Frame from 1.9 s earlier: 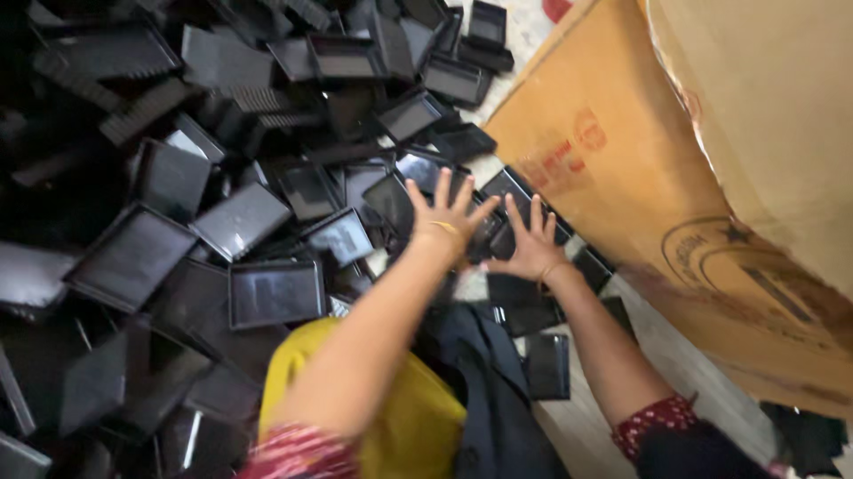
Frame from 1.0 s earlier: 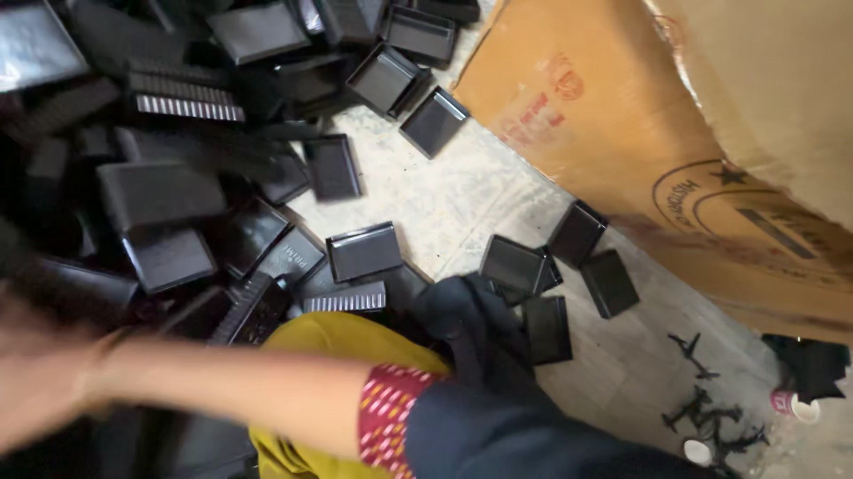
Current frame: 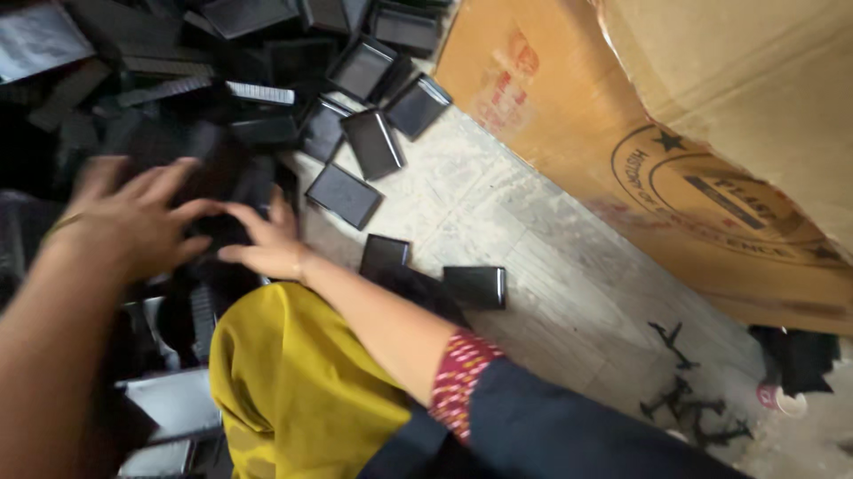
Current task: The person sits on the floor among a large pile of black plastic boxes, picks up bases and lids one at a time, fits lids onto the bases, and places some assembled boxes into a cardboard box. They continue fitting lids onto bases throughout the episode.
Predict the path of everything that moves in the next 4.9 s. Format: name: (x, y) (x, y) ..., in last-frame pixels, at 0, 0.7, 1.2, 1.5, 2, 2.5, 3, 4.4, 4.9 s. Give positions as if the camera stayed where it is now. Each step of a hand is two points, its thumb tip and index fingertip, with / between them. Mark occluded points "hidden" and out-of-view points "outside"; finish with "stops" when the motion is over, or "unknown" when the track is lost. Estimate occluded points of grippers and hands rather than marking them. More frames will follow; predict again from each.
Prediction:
open cardboard box: hidden outside outside outside outside (387, 75) (430, 131) (339, 125) outside
black plastic tray: (475, 287) (446, 254) hidden hidden hidden hidden hidden hidden hidden
left hand: (196, 265)/(212, 220) outside outside outside outside (100, 140)/outside (159, 74)/outside (225, 9)/outside (70, 328)/(54, 307)
right hand: (208, 243)/(213, 173) (443, 226)/(443, 206) outside outside (375, 206)/(374, 146) (486, 312)/(563, 242) (574, 265)/(656, 199) unknown

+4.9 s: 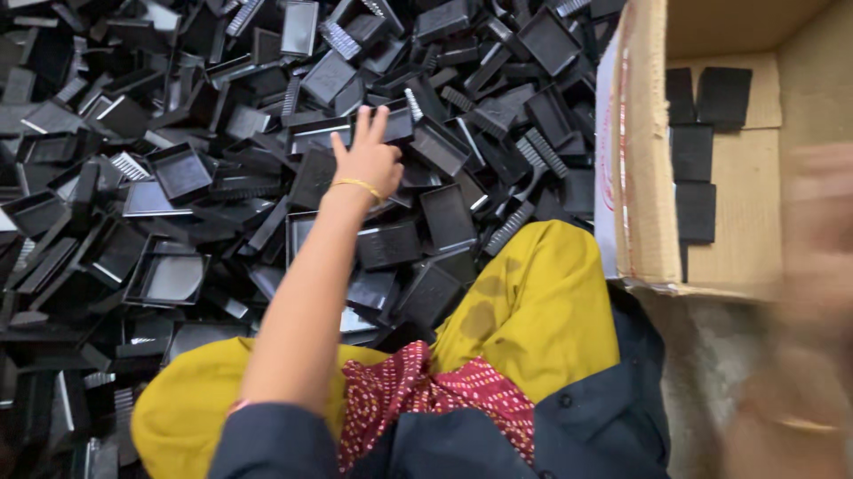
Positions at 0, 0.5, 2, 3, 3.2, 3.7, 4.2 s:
black embossed plastic lid: hidden (390, 245) (433, 298) hidden hidden hidden hidden
black plastic base: hidden (512, 202) (436, 281) hidden hidden hidden hidden
black plastic base: hidden hidden (446, 217) (415, 238) (415, 241) (427, 233) (462, 222)
left hand: (396, 174)/(396, 159) (373, 261)/(334, 218) (405, 242)/(383, 268) (358, 352)/(356, 342) (367, 375)/(376, 348) (376, 328)/(375, 326) (410, 316)/(415, 304)
right hand: (757, 186)/(780, 154) (509, 193)/(525, 181) (448, 310)/(451, 290) (441, 241)/(448, 230) (443, 245)/(451, 234) (452, 237)/(459, 228) (490, 224)/(488, 202)

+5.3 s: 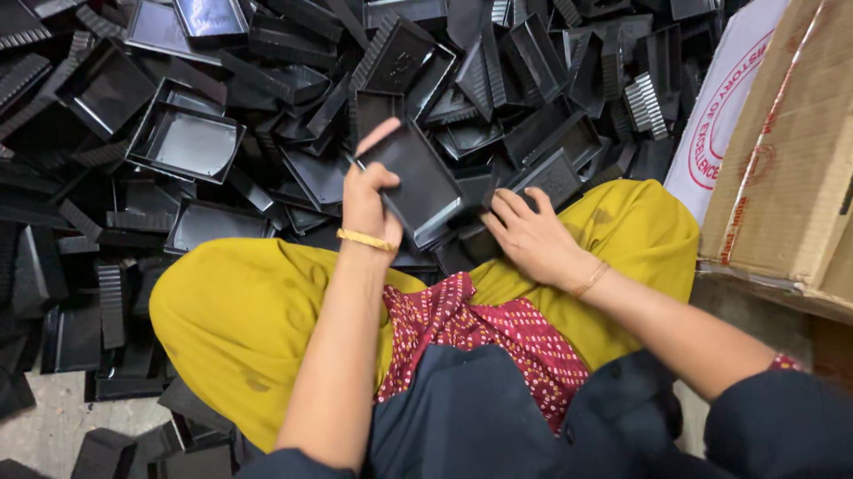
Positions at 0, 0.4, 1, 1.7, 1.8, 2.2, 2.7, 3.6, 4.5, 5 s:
black plastic base: (416, 184) (441, 197) (443, 218) (442, 225) (445, 231) (455, 240) hidden hidden hidden hidden
black ribbed plastic lid: (507, 206) (522, 187) (466, 214) (458, 227) (453, 234) (458, 230) hidden hidden hidden hidden
black plastic base: hidden hidden hidden hidden hidden hidden (422, 188) (440, 234) (452, 220) (841, 97)
black ribbed plastic lid: hidden hidden hidden hidden hidden hidden (463, 186) (444, 211) (462, 204) (841, 89)
left hand: (392, 173)/(394, 120) (403, 138)/(434, 132) (407, 166)/(453, 166) (412, 175)/(452, 176) (422, 170)/(456, 180) (406, 165)/(412, 195) (426, 216)/(420, 197) (407, 164)/(434, 151) (425, 152)/(414, 177) (463, 220)/(463, 208)
right hand: (503, 239)/(485, 212) (547, 192)/(561, 167) (465, 240)/(491, 185) (461, 259)/(470, 210) (467, 254)/(462, 218) (465, 258)/(471, 235) (482, 235)/(454, 196) (454, 244)/(460, 193) (485, 237)/(461, 226) (686, 161)/(664, 144)

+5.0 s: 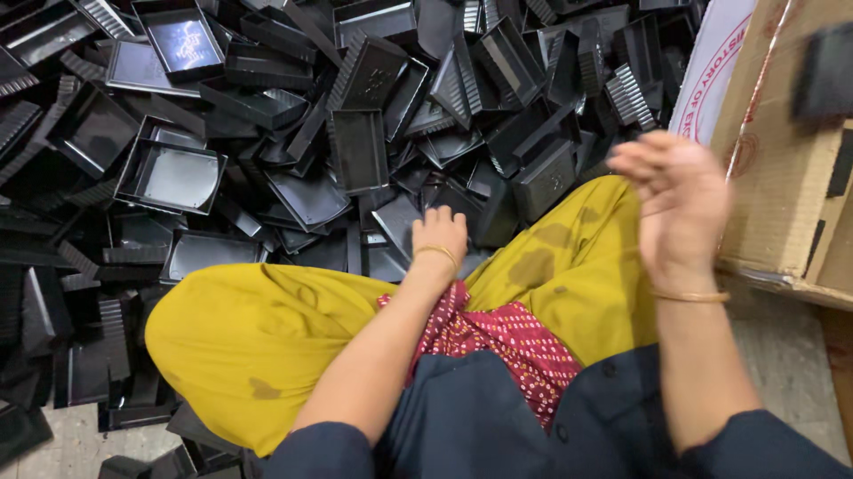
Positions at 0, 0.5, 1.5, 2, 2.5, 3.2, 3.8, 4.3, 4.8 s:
black plastic base: hidden (430, 209) (446, 227) (457, 243) (440, 228) (455, 241) (512, 184) hidden hidden
black ribbed plastic lid: (545, 177) (546, 164) (469, 237) (471, 241) (470, 242) (465, 241) (520, 175) hidden hidden
black plastic base: (360, 149) (360, 149) (360, 149) (360, 149) (360, 149) (360, 149) (360, 149) (403, 169) (427, 225)
left hand: (459, 224)/(458, 212) (411, 185)/(411, 151) (414, 172)/(457, 165) (447, 186)/(474, 169) (405, 172)/(436, 154) (440, 185)/(476, 184) (450, 154)/(436, 163) (414, 180)/(394, 160) (409, 174)/(434, 170)
right hand: (672, 154)/(650, 138) (530, 198)/(559, 136) (466, 245)/(481, 206) (470, 240)/(464, 211) (466, 249)/(471, 217) (464, 240)/(468, 214) (522, 214)/(534, 212) (456, 218)/(444, 200) (447, 259)/(465, 230)

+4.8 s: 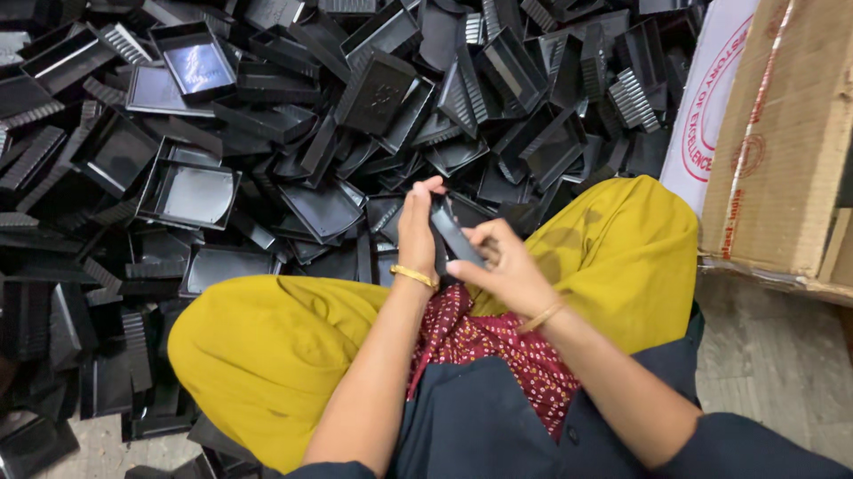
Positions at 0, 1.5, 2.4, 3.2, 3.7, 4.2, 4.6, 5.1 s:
black plastic base: hidden (390, 220) (451, 230) (468, 247) (589, 132) hidden hidden hidden
black ribbed plastic lid: hidden (460, 222) (481, 232) (481, 244) (601, 123) hidden hidden hidden
black ribbed plastic lid: hidden hidden hidden hidden hidden (416, 194) (428, 207) (439, 224)
black plastic base: hidden hidden hidden hidden hidden (494, 218) (473, 216) (462, 220)
left hand: (417, 183)/(441, 179) (447, 249)/(427, 224) (439, 195)/(454, 182) (464, 189)/(487, 201) (435, 185)/(430, 204) (432, 233)/(431, 218) (400, 181)/(433, 170) (427, 195)/(447, 171)
right hand: (457, 266)/(473, 237) (469, 218)/(470, 195) (473, 255)/(491, 213) (484, 241)/(480, 226) (600, 165)/(607, 170) (500, 215)/(487, 199) (483, 226)/(491, 199) (462, 245)/(482, 197)

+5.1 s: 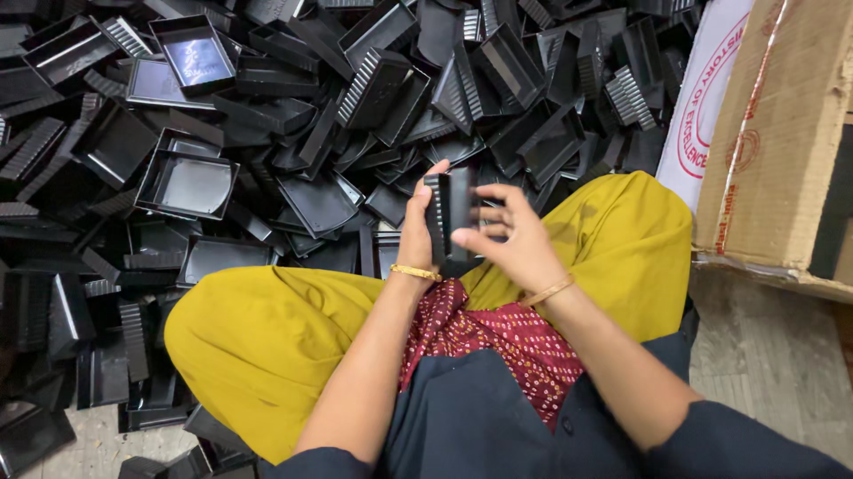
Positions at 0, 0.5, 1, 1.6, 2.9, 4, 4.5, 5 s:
black ribbed plastic lid: (437, 220) (455, 234) (827, 57) hidden hidden hidden hidden hidden
black plastic base: (460, 216) (460, 218) (830, 64) hidden hidden hidden hidden hidden
black plastic base: hidden hidden (394, 205) (385, 198) (442, 232) (451, 231) (708, 90) hidden
black embossed plastic lid: hidden hidden hidden (461, 252) (455, 226) (457, 220) (712, 84) hidden
left hand: (425, 190)/(446, 167) (421, 169)/(406, 194) (425, 223)/(426, 205) (371, 185)/(368, 145) (416, 174)/(449, 170) (418, 169)/(422, 182) (433, 204)/(427, 200) (398, 210)/(396, 199)
right hand: (459, 240)/(480, 193) (464, 245)/(464, 223) (704, 124)/(653, 119) (466, 256)/(467, 230) (455, 235)/(471, 180) (471, 212)/(453, 216) (709, 134)/(680, 131) (443, 230)/(404, 198)

